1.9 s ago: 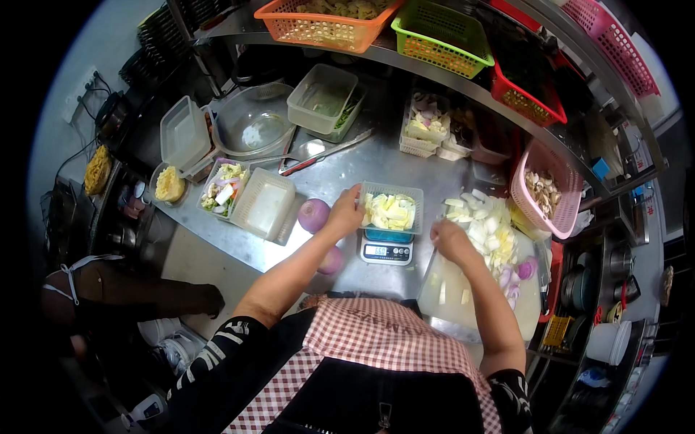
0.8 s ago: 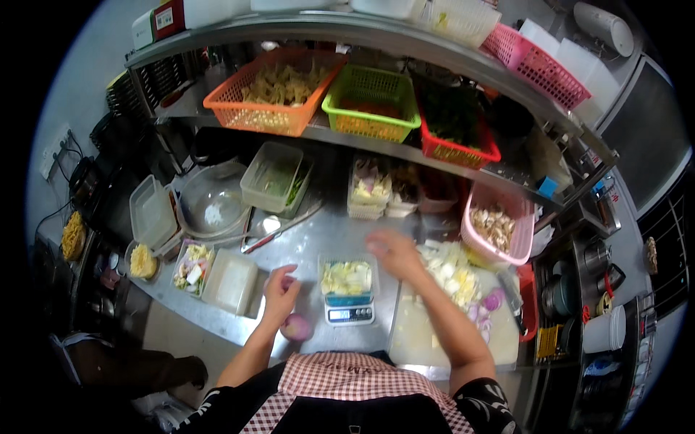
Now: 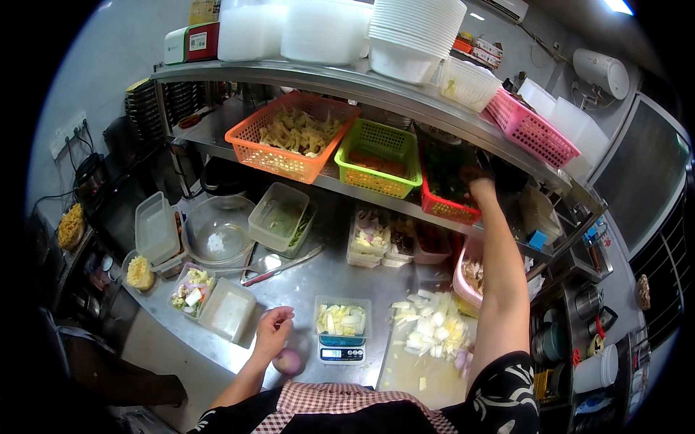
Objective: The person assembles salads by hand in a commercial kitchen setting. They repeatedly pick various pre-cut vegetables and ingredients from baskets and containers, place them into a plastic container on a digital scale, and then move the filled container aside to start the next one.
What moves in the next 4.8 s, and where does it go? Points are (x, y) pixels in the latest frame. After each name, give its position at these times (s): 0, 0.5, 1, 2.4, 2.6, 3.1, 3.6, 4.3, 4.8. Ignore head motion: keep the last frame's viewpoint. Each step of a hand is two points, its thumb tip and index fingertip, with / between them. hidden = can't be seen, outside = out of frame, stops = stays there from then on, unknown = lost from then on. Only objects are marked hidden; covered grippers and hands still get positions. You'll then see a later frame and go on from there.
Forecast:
handful of green pepper pieces: (467, 174) (447, 194) (358, 312) stops
handful of carrot slices: hidden hidden hidden (410, 158) (388, 188) (341, 314) stops
handful of pale vegetable strips: hidden hidden hidden hidden hidden hidden (311, 150) (304, 108) (339, 296)
left hand: (289, 322)/(290, 311) (293, 321)/(292, 313) (296, 327)/(298, 317) (330, 315)/(335, 301) (312, 317)/(314, 306) (266, 211)/(273, 203) (316, 156)/(313, 143) (306, 111)/(305, 104) (340, 305)/(341, 289)
right hand: (465, 179)/(462, 168) (453, 184)/(449, 177) (390, 278)/(382, 267) (400, 142)/(405, 141) (375, 170)/(375, 170) (365, 292)/(359, 289) (415, 338)/(409, 335) (423, 340)/(418, 337) (346, 314)/(344, 303)

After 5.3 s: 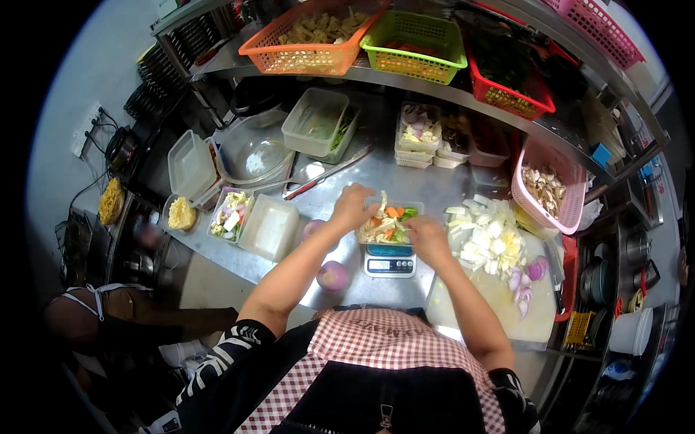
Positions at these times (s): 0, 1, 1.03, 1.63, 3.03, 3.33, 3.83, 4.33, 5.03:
clear plastic salad container: (390, 225) (391, 225) (391, 226) (399, 225) (398, 227) (404, 225) (404, 230) (392, 226) (392, 226)
pink basket of sliced mushrooms: (548, 187) (548, 187) (548, 187) (548, 187) (548, 187) (546, 203) (564, 181) (557, 175) (557, 175)
handful of sliced mushrooms: hidden hidden hidden (524, 183) (391, 228) stops
left hand: (373, 212)/(374, 195) (369, 225)/(373, 222) (369, 227)/(373, 224) (380, 236)/(384, 221) (385, 232)/(387, 207) (401, 238)/(407, 218) (402, 237)/(410, 218) (393, 228)/(398, 208) (372, 230)/(378, 220)
right hand: (412, 234)/(405, 226) (406, 227)/(399, 212) (406, 228)/(399, 213) (521, 190)/(526, 170) (442, 228)/(440, 215) (527, 243)/(512, 239) (562, 189)/(545, 194) (530, 272)/(541, 263) (507, 294)/(513, 287)

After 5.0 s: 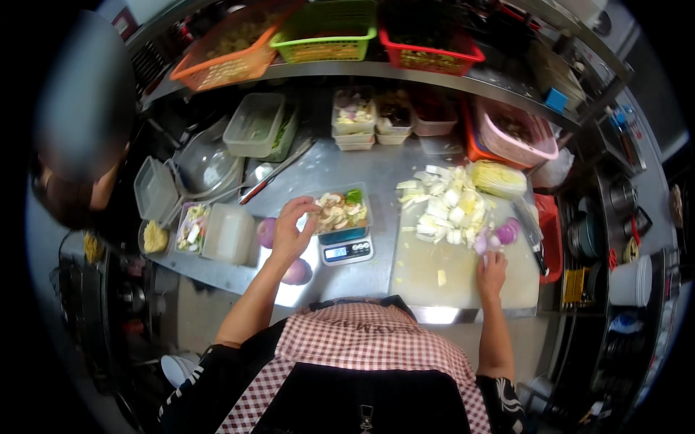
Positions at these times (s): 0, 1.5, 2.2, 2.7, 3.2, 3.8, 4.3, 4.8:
handful of red onion slices: (488, 243) (347, 204) (347, 204) (347, 204) (347, 204) hidden hidden hidden
few red onion slices: hidden (472, 241) (482, 244) (485, 239) (325, 211) hidden hidden hidden
left hand: (314, 220)/(317, 209) (342, 179)/(348, 172) (316, 194)/(320, 188) (314, 186)/(314, 180) (296, 197)/(296, 187) (356, 217)/(342, 183) (341, 243)/(358, 192) (338, 241)/(348, 182)
right hand: (482, 262)/(486, 254) (401, 227)/(398, 222) (483, 249)/(490, 241) (473, 243)/(482, 229) (366, 224)/(361, 209) (416, 261)/(415, 256) (397, 245)/(395, 240) (365, 187)/(368, 183)

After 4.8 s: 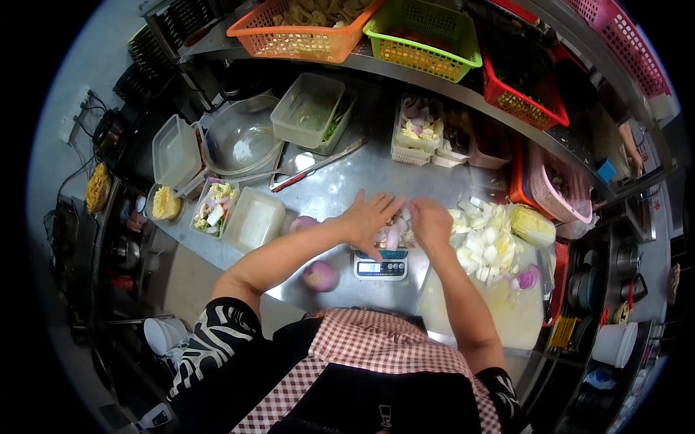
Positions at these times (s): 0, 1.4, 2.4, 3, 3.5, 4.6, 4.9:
clear plastic salad container: (391, 228) (369, 135) stops
clear plastic salad container: (254, 220) (254, 220) (392, 227) (380, 228) stops
handful of chopped cabbage: hidden (481, 255) (481, 255) (483, 254) (406, 221) (380, 228) (380, 228)
left hand: (376, 256)/(401, 199) (307, 217)/(282, 189) (413, 260)/(431, 234) (474, 270)/(483, 241) (400, 242)/(401, 207) (349, 206)/(348, 193) (372, 226)/(383, 217)
right hand: (416, 209)/(419, 204) (518, 305)/(526, 299) (498, 266)/(512, 253) (479, 267)/(492, 243) (409, 239)/(412, 211) (462, 281)/(474, 265) (458, 243)/(461, 228)

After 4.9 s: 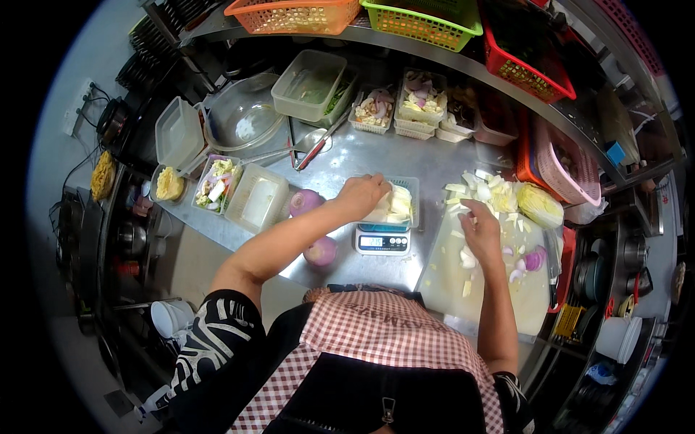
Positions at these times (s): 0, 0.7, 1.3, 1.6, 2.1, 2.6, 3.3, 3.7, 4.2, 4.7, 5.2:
handful of green pepper pieces: hidden hidden hidden hidden hidden hidden hidden hidden (557, 63) (392, 198) (399, 203)
left hand: (374, 199)/(386, 190) (399, 174)/(404, 154) (349, 193)/(340, 175) (352, 194)/(346, 179) (341, 187)/(339, 175) (339, 190)/(338, 180) (331, 186)/(330, 179) (330, 190)/(330, 183) (332, 188)/(332, 180) (324, 190)/(325, 180) outside
right hand: (463, 219)/(466, 203) (489, 226)/(482, 221) (401, 205)/(401, 184) (459, 219)/(469, 202) (509, 246)/(510, 227) (517, 239)/(517, 223) (535, 44)/(532, 35) (497, 58)/(507, 39) (552, 34)/(559, 27) (396, 184)/(395, 180) (469, 225)/(463, 220)

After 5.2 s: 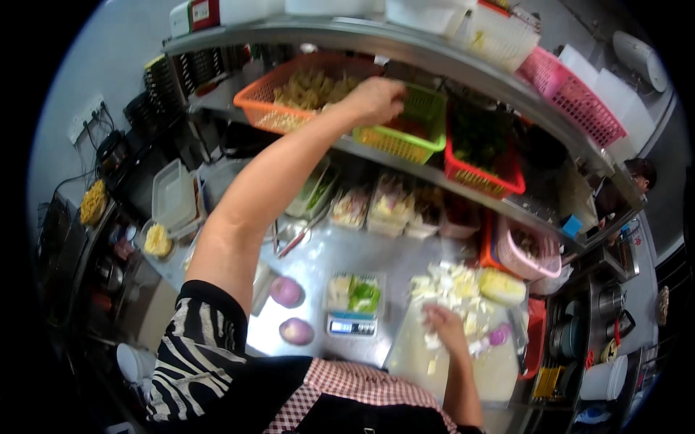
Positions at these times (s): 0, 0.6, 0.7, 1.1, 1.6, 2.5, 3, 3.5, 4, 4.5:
handful of carrot slices: hidden (385, 109) (391, 106) (396, 145) (354, 297) stops
handful of pale vegetable strips: hidden hidden hidden hidden hidden (300, 90) (341, 236) (343, 289) stops
left hand: (397, 112)/(396, 98) (391, 119)/(399, 113) (393, 114)/(402, 108) (405, 144)/(409, 138) (340, 192)/(351, 183) (318, 83)/(311, 80) (326, 242)/(341, 231) (335, 266)/(336, 250) (357, 311)/(366, 286) (345, 293)/(349, 279)
right hand: (429, 312)/(425, 307) (442, 335)/(439, 330) (443, 335)/(440, 329) (447, 341)/(443, 336) (444, 347)/(441, 341) (437, 355)/(435, 349) (432, 357)/(430, 351) (440, 363)/(438, 357) (516, 291)/(516, 284) (508, 253)/(516, 258)

